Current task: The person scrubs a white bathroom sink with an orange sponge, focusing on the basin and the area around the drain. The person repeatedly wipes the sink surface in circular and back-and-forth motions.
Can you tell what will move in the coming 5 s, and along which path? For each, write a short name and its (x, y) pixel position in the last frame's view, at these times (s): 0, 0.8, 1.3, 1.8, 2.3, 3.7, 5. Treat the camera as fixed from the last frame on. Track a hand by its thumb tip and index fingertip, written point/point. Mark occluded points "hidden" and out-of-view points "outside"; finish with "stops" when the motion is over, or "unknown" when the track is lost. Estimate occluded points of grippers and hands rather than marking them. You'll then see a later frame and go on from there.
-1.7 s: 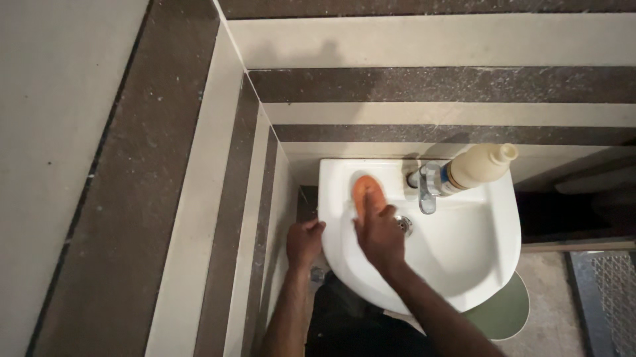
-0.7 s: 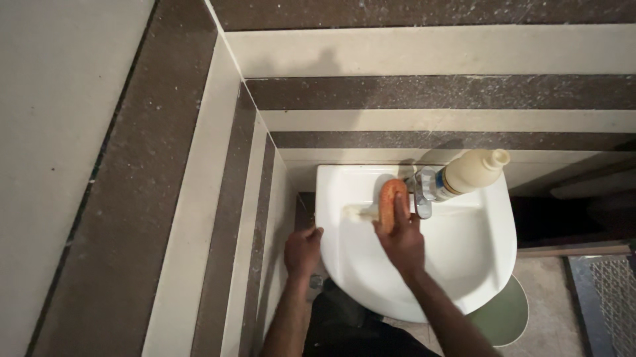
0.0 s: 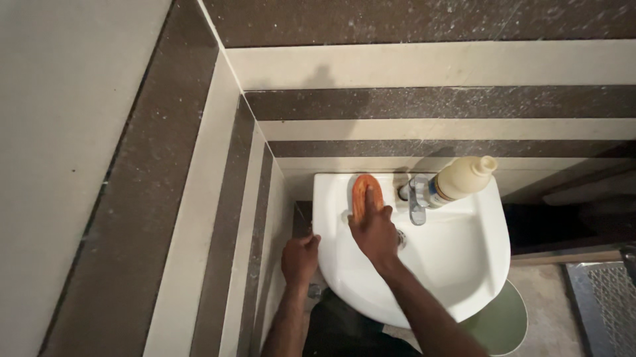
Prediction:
orange scrub brush: (367, 198) (377, 198) (382, 218) (394, 214) (395, 225) (382, 205) (351, 199)
right hand: (348, 221)/(368, 187) (358, 220)/(375, 190) (367, 241)/(387, 209) (376, 238)/(393, 203) (381, 250)/(396, 216) (364, 229)/(384, 196) (338, 219)/(353, 185)

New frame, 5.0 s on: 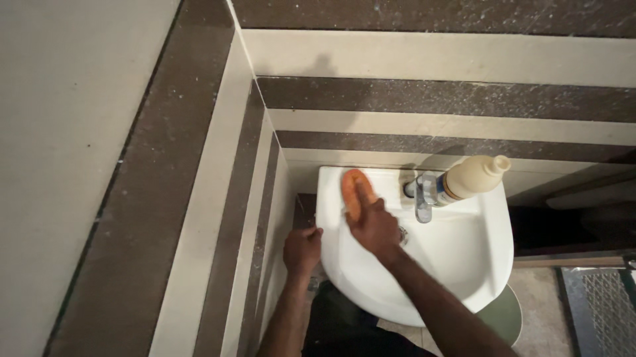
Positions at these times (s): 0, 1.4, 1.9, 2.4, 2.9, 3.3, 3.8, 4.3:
orange scrub brush: (358, 192) (378, 194) (376, 203) (367, 220) (376, 214) (384, 212) (349, 203) (337, 185)
right hand: (343, 212)/(360, 179) (358, 216)/(378, 183) (363, 226)/(383, 191) (365, 243)/(369, 210) (366, 236)/(386, 202) (371, 238)/(391, 199) (346, 227)/(361, 190) (329, 209)/(337, 182)

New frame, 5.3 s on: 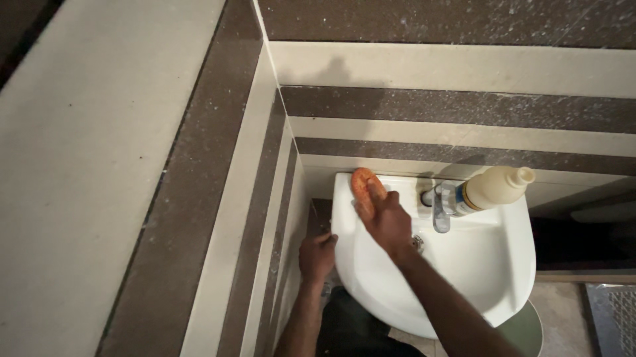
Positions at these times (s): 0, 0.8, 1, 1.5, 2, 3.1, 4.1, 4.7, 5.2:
orange scrub brush: (368, 191) (343, 215) (348, 203) (375, 199) (389, 266) (410, 270) (397, 263) (414, 251) (407, 249)
left hand: (336, 235)/(332, 231) (307, 226)/(331, 232) (302, 226)/(329, 232) (313, 226)/(331, 234) (333, 236)/(331, 232) stops
right hand: (355, 207)/(369, 183) (344, 235)/(345, 209) (348, 226)/(348, 199) (361, 217)/(374, 194) (379, 276)/(389, 251) (407, 282)/(406, 261) (401, 274)/(395, 252) (414, 262)/(409, 249) (405, 259)/(400, 251)

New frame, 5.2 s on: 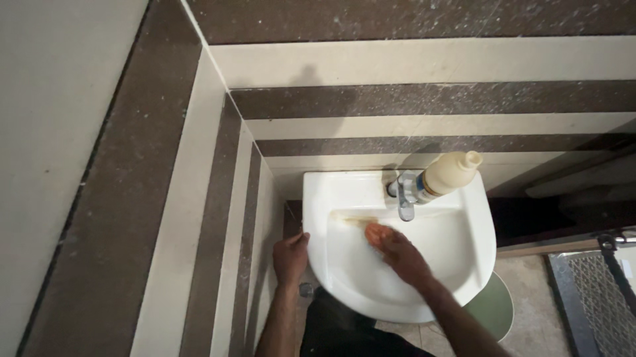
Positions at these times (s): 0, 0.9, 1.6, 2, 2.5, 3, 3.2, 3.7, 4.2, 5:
orange scrub brush: (380, 237) (358, 252) (374, 274) (352, 255) (352, 256) (348, 267) (352, 283) (353, 280) (350, 271) (354, 295)
right hand: (379, 247)/(373, 240) (362, 263)/(354, 251) (377, 276)/(367, 268) (369, 266)/(356, 251) (365, 270)/(355, 251) (361, 287)/(351, 265) (367, 302)/(354, 274) (368, 301)/(357, 275) (358, 297)/(350, 278) (362, 314)/(351, 294)

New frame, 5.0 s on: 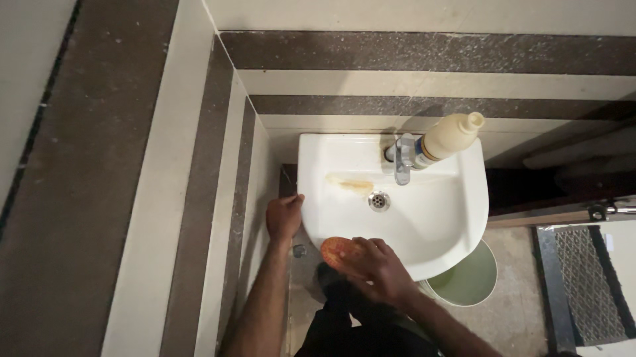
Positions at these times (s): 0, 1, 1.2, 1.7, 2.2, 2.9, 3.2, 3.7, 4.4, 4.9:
orange scrub brush: (343, 256) (339, 243) (344, 245) (384, 253) (373, 241) (407, 205) (351, 218) (350, 203) (406, 202) (406, 201)
left hand: (303, 195)/(298, 195) (304, 195)/(300, 195) (305, 194)/(300, 195) (304, 194)/(300, 197) (304, 195)/(304, 207) (303, 196)/(302, 198) (304, 195)/(302, 202) (303, 194)/(300, 199) stops
right hand: (349, 275)/(340, 255) (341, 269)/(335, 241) (345, 273)/(341, 247) (382, 273)/(379, 254) (372, 254)/(365, 239) (397, 211)/(397, 207) (359, 231)/(354, 221) (351, 222)/(347, 217) (399, 218)/(400, 211) (403, 218)/(399, 208)

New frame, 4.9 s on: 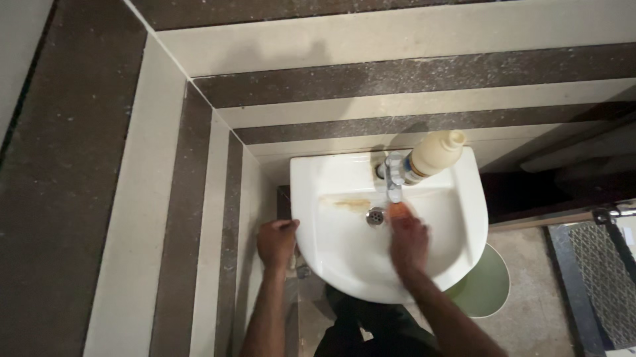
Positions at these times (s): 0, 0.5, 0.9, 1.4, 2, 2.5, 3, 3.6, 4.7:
orange scrub brush: (400, 218) (375, 216) (346, 220) (339, 222) (336, 217) (340, 218) (336, 219) (345, 223) (360, 217)
right hand: (400, 235)/(395, 225) (377, 226)/(378, 216) (349, 236)/(347, 236) (337, 244)/(338, 224) (326, 233)/(337, 210) (338, 236)/(344, 213) (338, 235)/(346, 209) (344, 232)/(347, 222) (348, 227)/(349, 215)

